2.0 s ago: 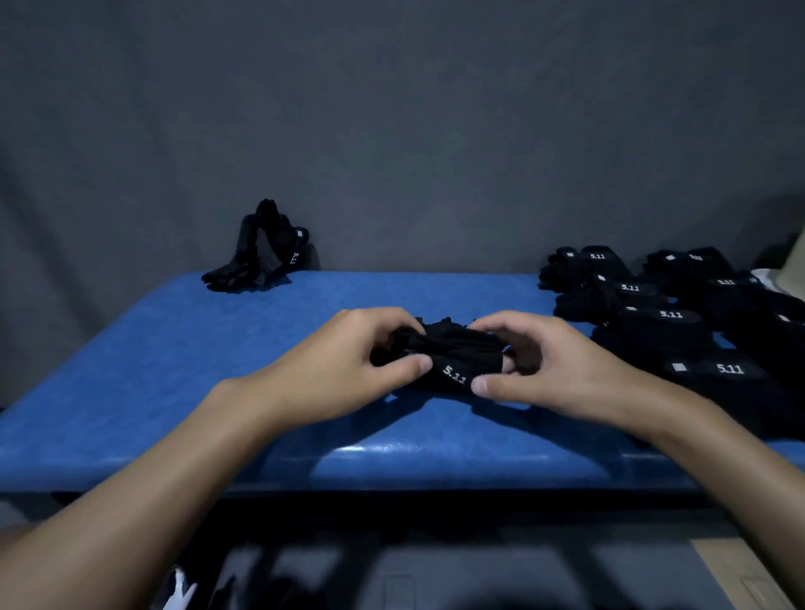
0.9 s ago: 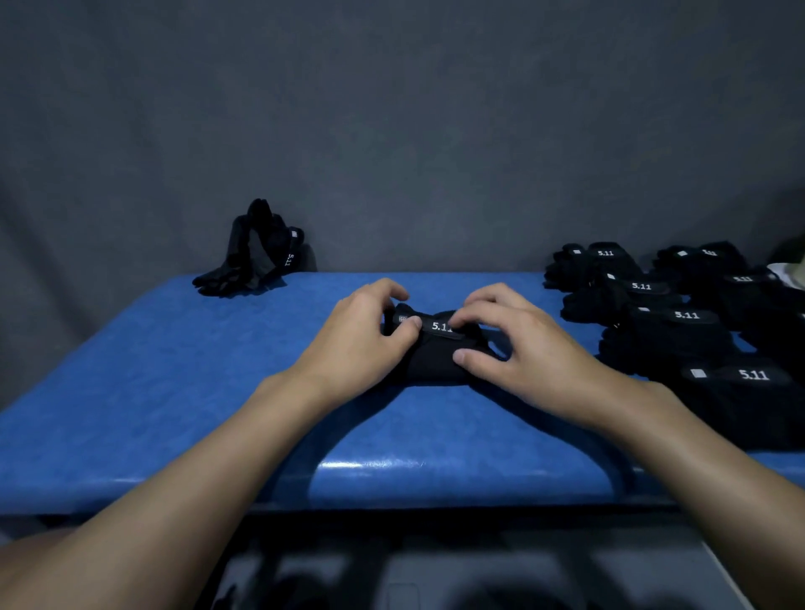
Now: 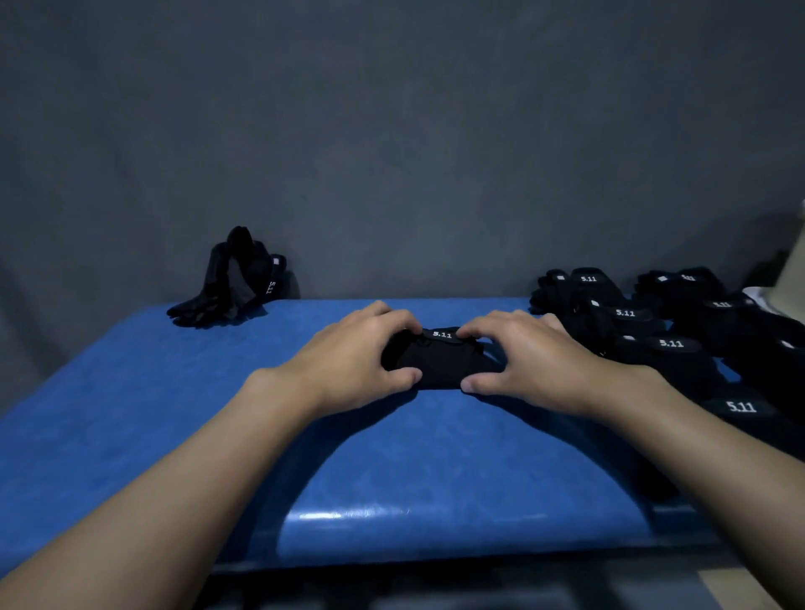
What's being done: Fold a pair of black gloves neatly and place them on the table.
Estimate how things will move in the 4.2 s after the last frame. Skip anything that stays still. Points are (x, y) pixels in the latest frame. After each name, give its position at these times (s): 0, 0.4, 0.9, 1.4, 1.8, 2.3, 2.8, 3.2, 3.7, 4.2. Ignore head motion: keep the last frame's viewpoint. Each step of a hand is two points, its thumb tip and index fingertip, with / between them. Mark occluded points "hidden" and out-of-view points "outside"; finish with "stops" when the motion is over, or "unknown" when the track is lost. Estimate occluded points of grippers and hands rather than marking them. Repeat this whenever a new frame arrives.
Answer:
folded pair of black gloves: (439, 358) (466, 319) (477, 305) (476, 305) (477, 301) stops
black fingerless glove: (260, 268) (260, 268) (260, 268) (260, 268) (260, 268) (260, 268) (260, 268) (260, 268) (269, 270) (310, 319)
black fingerless glove: (210, 294) (210, 294) (210, 294) (210, 294) (210, 294) (210, 294) (210, 294) (209, 274) (214, 275) (225, 273)
left hand: (420, 371)/(425, 334) (454, 327)/(451, 295) (466, 311)/(456, 283) (470, 311)/(461, 285) (471, 309)/(462, 278) (463, 295)/(460, 261) (299, 261)/(304, 260) (203, 304)/(223, 286) (205, 301)/(218, 281) (200, 285)/(211, 264)
right hand: (455, 377)/(450, 331) (481, 326)/(475, 287) (488, 310)/(492, 278) (480, 306)/(479, 275) (480, 305)/(480, 266) (476, 300)/(477, 259) (320, 306)/(319, 276) (224, 319)/(221, 288) (252, 313)/(251, 299) (346, 319)/(337, 315)

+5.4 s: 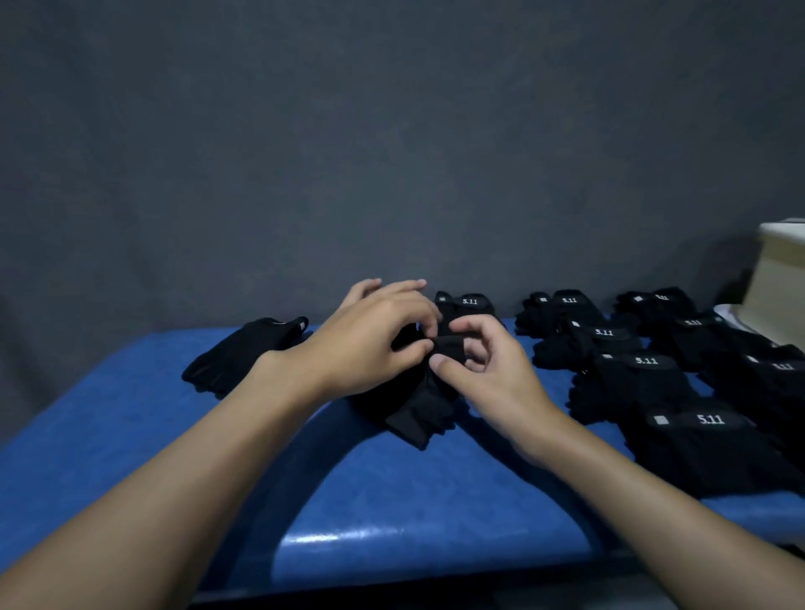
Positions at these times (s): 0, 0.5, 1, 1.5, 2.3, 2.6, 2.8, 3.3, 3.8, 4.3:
black fingerless glove: (415, 390) (410, 350) (386, 360) (384, 386) (369, 433) (358, 435) (353, 435) (350, 442) stops
black fingerless glove: (243, 355) (243, 355) (243, 355) (243, 355) (243, 355) (243, 355) (234, 350) (258, 345) (294, 347) (295, 412)
left hand: (428, 340)/(427, 338) (397, 305)/(395, 297) (365, 299)/(370, 302) (363, 356)/(359, 326) (360, 432)/(355, 393) (306, 377)/(305, 358) (277, 385)/(282, 374) (276, 344)/(287, 325) (298, 346)/(318, 318) (278, 342)/(290, 354)
right hand: (431, 359)/(443, 330) (421, 357)/(433, 324) (422, 328)/(427, 292) (394, 374)/(397, 337) (383, 451)/(377, 399) (366, 409)/(365, 387) (353, 408)/(348, 388) (335, 391)/(327, 368) (360, 364)/(347, 333) (382, 386)/(361, 364)

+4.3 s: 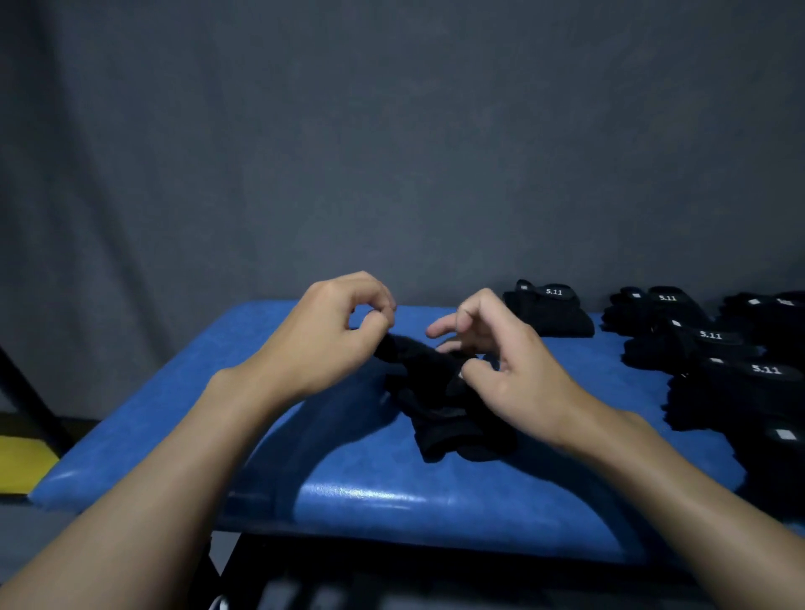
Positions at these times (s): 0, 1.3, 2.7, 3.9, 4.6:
black fingerless glove: (455, 425) (455, 425) (455, 425) (468, 440) (467, 440)
black fingerless glove: (430, 371) (415, 381) (470, 335) (469, 402) (465, 404)
left hand: (378, 315)/(388, 326) (388, 321)/(411, 306) (427, 334)/(438, 296) (446, 393)/(443, 354) (453, 410)/(438, 355)
right hand: (476, 364)/(460, 341) (446, 349)/(430, 333) (491, 343)/(488, 287) (475, 404)/(482, 388) (460, 389)/(463, 335)

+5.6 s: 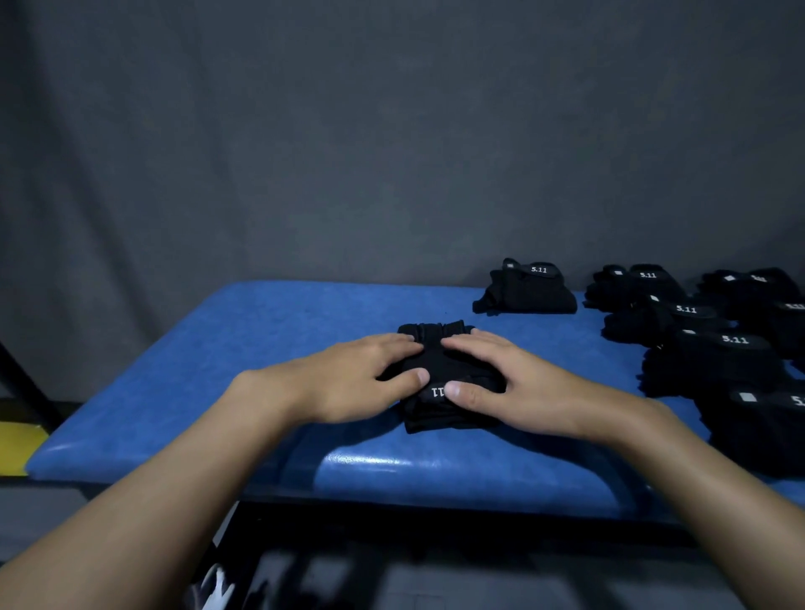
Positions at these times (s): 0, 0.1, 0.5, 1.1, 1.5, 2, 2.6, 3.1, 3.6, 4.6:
black fingerless glove: (447, 402) (446, 402) (448, 401) (449, 392) (450, 389) (454, 374) (451, 366) (446, 357) (448, 354) (524, 350)
black fingerless glove: (441, 370) (441, 368) (447, 368) (445, 366) (446, 363) (454, 364) (450, 355) (446, 345) (449, 342) (524, 341)
left hand: (423, 371)/(424, 337) (423, 374)/(422, 337) (438, 378)/(442, 352) (427, 398)/(446, 371) (431, 389)/(443, 365) (433, 365)/(435, 331) (438, 341)/(423, 318) (425, 324)/(415, 318) (431, 335)/(428, 311) (512, 342)/(504, 321)
right hand: (443, 385)/(435, 334) (448, 387)/(435, 350) (477, 427)/(450, 384) (483, 425)/(448, 373) (481, 407)/(450, 367) (480, 350)/(463, 319) (465, 340)/(465, 324) (466, 337)/(467, 301) (462, 332)/(471, 305) (531, 346)/(529, 322)

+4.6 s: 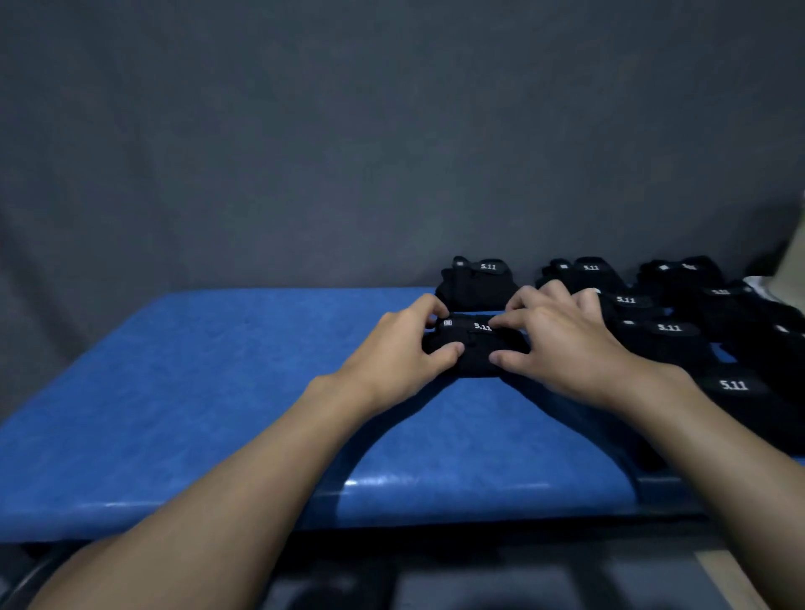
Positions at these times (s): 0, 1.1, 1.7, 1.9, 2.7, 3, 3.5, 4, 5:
black fingerless glove: (473, 351) (492, 338) (498, 335) (502, 334) (500, 331) (493, 334) (499, 329) (510, 330) (519, 339)
black fingerless glove: (473, 341) (493, 328) (498, 325) (503, 324) (499, 323) (493, 325) (499, 318) (511, 318) (518, 325)
left hand: (461, 343)/(452, 322) (484, 334)/(467, 317) (487, 326)/(471, 307) (488, 324)/(471, 298) (488, 332)/(484, 303) (487, 330)/(484, 298) (487, 321)/(487, 289) (497, 319)/(497, 288) outside
right hand: (480, 346)/(478, 321) (502, 339)/(506, 300) (508, 337)/(514, 293) (513, 336)/(517, 290) (497, 333)/(495, 291) (489, 335)/(491, 303) (493, 330)/(497, 285) (506, 324)/(512, 264) outside

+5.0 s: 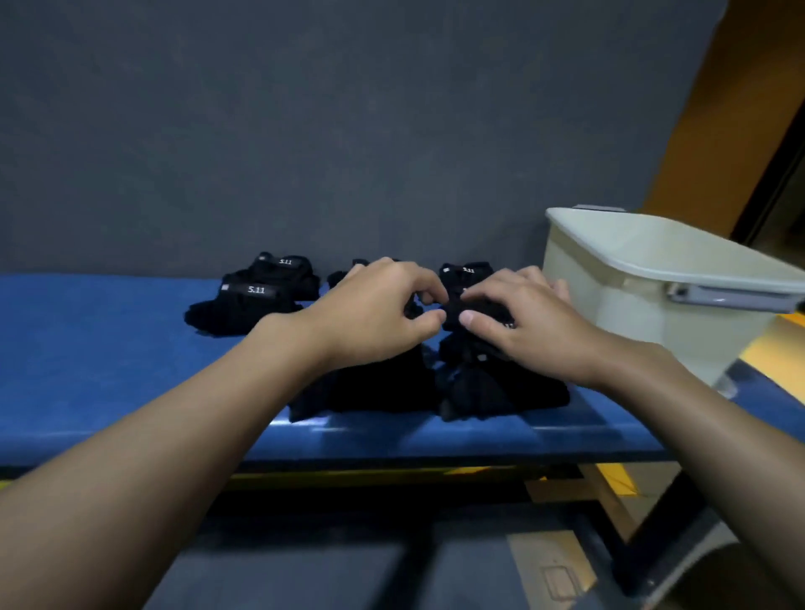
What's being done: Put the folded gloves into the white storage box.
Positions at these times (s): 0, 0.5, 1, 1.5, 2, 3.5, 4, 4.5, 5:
folded pair of black gloves: (503, 384) (503, 384) (507, 389) (528, 379) (590, 328) (617, 389) (609, 393) (625, 311) (674, 205)
left hand: (445, 311)/(449, 302) (496, 353)/(487, 339) (507, 365)/(503, 353) (541, 360)/(517, 312) (595, 329)/(583, 283) (623, 382)/(641, 338) (615, 384)/(635, 337) (646, 281)/(585, 222) (692, 150)/(631, 104)
right hand: (456, 309)/(453, 294) (538, 368)/(538, 335) (528, 369)/(544, 332) (566, 363)/(594, 309) (650, 322)/(698, 258) (661, 397)/(605, 331) (636, 399)/(618, 387) (661, 312)/(659, 296) (704, 208)/(734, 93)

